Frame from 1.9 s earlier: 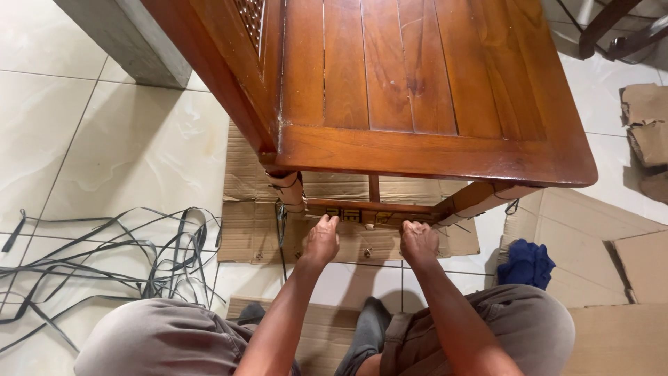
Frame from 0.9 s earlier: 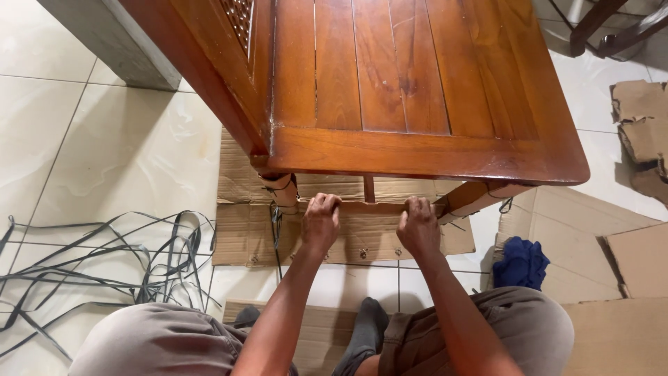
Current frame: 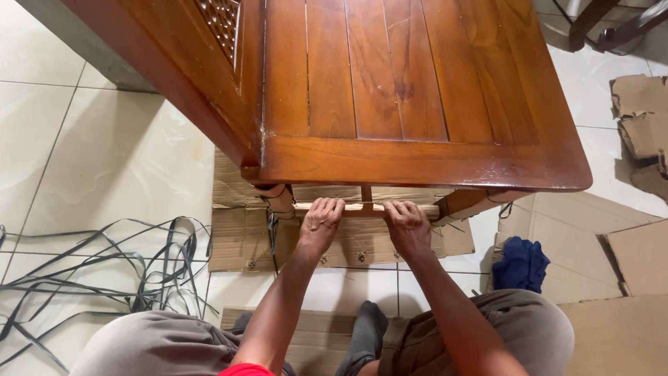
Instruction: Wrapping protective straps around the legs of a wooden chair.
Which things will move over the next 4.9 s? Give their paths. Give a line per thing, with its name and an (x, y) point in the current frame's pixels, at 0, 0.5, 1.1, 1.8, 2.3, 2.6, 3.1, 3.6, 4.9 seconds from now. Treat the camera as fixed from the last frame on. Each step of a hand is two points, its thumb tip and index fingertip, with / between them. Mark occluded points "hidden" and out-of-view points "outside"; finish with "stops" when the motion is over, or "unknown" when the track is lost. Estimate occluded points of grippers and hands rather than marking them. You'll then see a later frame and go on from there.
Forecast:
left hand: (338, 211)/(340, 208) (331, 214)/(331, 211) (343, 222)/(335, 209) (344, 222)/(334, 211) (343, 224)/(339, 195) (340, 232)/(338, 205) (297, 255)/(295, 246) (236, 281)/(229, 276) (253, 277)/(255, 269)
right hand: (383, 215)/(385, 205) (379, 214)/(384, 209) (385, 217)/(385, 210) (386, 222)/(384, 212) (378, 221)/(382, 205) (375, 222)/(379, 195) (348, 233)/(347, 198) (273, 267)/(266, 265) (254, 263)/(259, 265)

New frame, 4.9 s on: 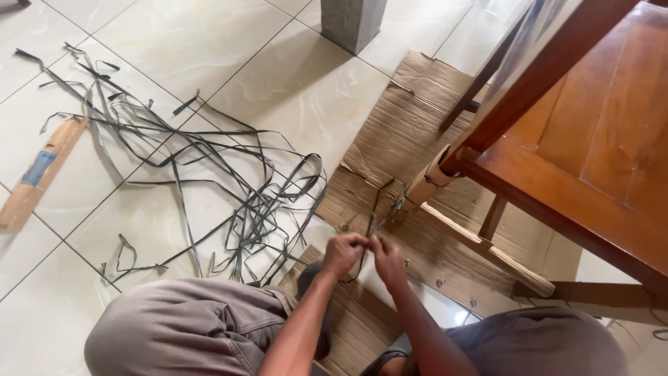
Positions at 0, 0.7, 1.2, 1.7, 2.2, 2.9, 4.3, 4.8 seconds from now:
folded cardboard strip: (485, 248) (485, 248) (485, 248) (485, 248) (489, 258) (480, 255) (493, 256) (511, 257)
short black strap: (364, 249) (410, 293) (433, 323) (467, 333) (514, 309) (531, 303) (527, 290) (539, 287)
left hand: (365, 249)/(371, 243) (399, 301)/(400, 297) (440, 261)/(441, 260) (508, 284)/(520, 279) (532, 291)/(552, 290) (535, 284)/(522, 282) (527, 290)/(530, 290) (525, 288)/(529, 288)
right hand: (372, 237)/(370, 241) (414, 248)/(408, 249) (441, 272)/(436, 274) (489, 313)/(485, 314) (534, 303)/(526, 307) (563, 283)/(551, 292) (537, 299)/(525, 300) (554, 294)/(546, 296)

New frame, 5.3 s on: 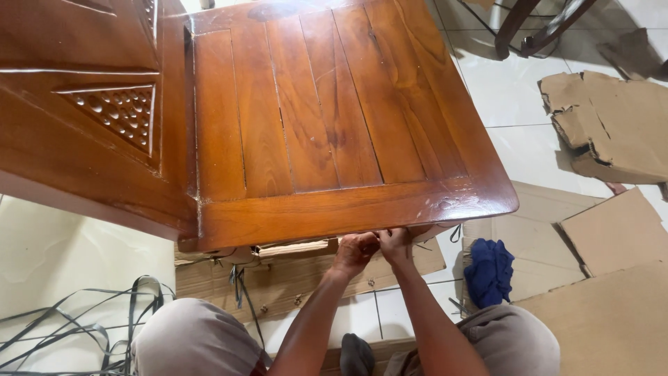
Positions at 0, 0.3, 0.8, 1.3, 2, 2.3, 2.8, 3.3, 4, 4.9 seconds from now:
short black strap: (377, 238) (378, 239) (390, 249) (378, 249) (380, 249) (375, 243) (376, 245) (380, 249) (382, 244) (380, 241)
left hand: (382, 247)/(381, 247) (385, 245)/(383, 243) (382, 251)/(382, 247) (373, 226)/(377, 230) (372, 224)/(376, 230) (376, 235)/(373, 235) (374, 229)/(372, 237) (385, 242)/(387, 235) (383, 243)/(387, 237) (378, 244)/(380, 239)
right hand: (383, 229)/(379, 233) (384, 230)/(377, 237) (389, 254)/(387, 249) (379, 258)/(380, 249) (380, 250)/(383, 243) (376, 251)/(376, 257) (380, 255)/(374, 261) (384, 256)/(384, 252) (383, 250)/(383, 246) (381, 243)/(382, 241)

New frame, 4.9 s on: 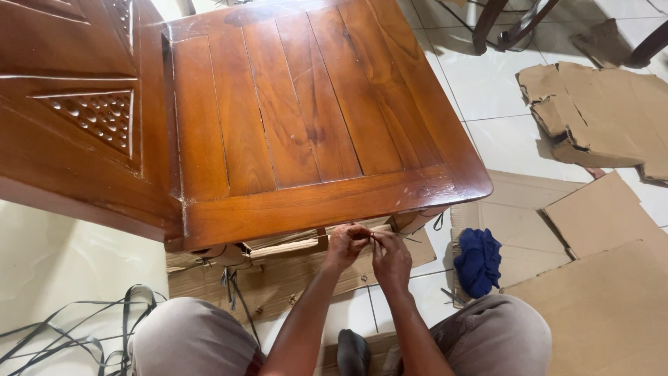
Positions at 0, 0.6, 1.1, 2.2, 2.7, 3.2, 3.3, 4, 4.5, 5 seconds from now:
left hand: (370, 240)/(372, 236) (371, 241)/(373, 234) (367, 240)/(372, 233) (358, 228)/(353, 233) (366, 227)/(361, 232) (362, 228)/(357, 232) (354, 232)/(353, 232) (377, 228)/(360, 248) (359, 225)/(364, 228) (367, 241)/(369, 239)
right hand: (371, 238)/(372, 236) (376, 236)/(379, 238) (374, 243)/(372, 236) (374, 255)/(373, 254) (373, 254)/(370, 249) (375, 257)/(367, 250) (375, 258)/(368, 251) (371, 240)/(367, 237) (371, 235)/(370, 236) (371, 236)/(372, 238)

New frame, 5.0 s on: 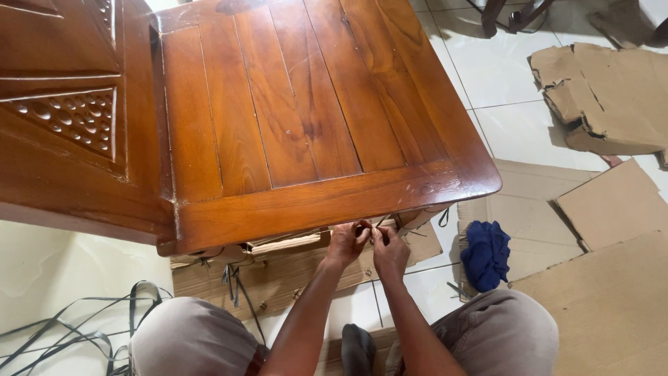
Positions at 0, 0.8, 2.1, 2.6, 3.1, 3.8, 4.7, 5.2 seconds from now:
short black strap: (374, 227) (371, 229) (373, 228) (373, 237) (369, 239) (368, 239) (371, 231) (371, 231)
left hand: (370, 236)/(372, 234) (369, 235)/(371, 232) (372, 235)/(373, 233) (375, 232)/(370, 238) (365, 228)/(360, 235) (373, 236)/(370, 224) (352, 278)/(350, 256) (282, 310)/(284, 310)
right hand: (374, 231)/(375, 233) (374, 237)/(372, 234) (374, 234)/(372, 231) (370, 240)/(368, 244) (372, 251)/(368, 255) (360, 279)/(357, 288) (336, 299)/(336, 299) (292, 324)/(291, 324)

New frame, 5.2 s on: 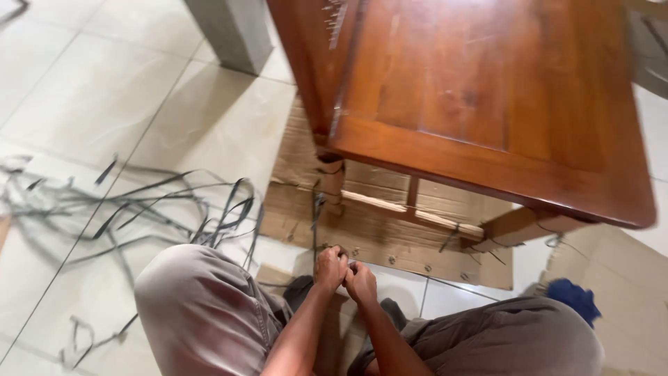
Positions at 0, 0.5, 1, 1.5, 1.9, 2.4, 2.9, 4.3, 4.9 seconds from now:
short black strap: hidden hidden (223, 255) (274, 237) (299, 230) (323, 238) (361, 256) (401, 250) (417, 235)
left hand: (345, 256)/(346, 257) (291, 261)/(287, 257) (246, 243)/(230, 237) (274, 232)/(275, 226) (305, 251)/(302, 246) (317, 265)/(320, 261) (346, 278)/(351, 274) (423, 217)/(417, 211) (422, 217)/(421, 215)
right hand: (349, 270)/(346, 271) (300, 273)/(300, 272) (296, 274)/(298, 277) (300, 256)/(299, 261) (301, 233)/(302, 231) (324, 231)/(325, 234) (370, 237)/(369, 241) (428, 220)/(424, 222) (424, 230)/(417, 237)

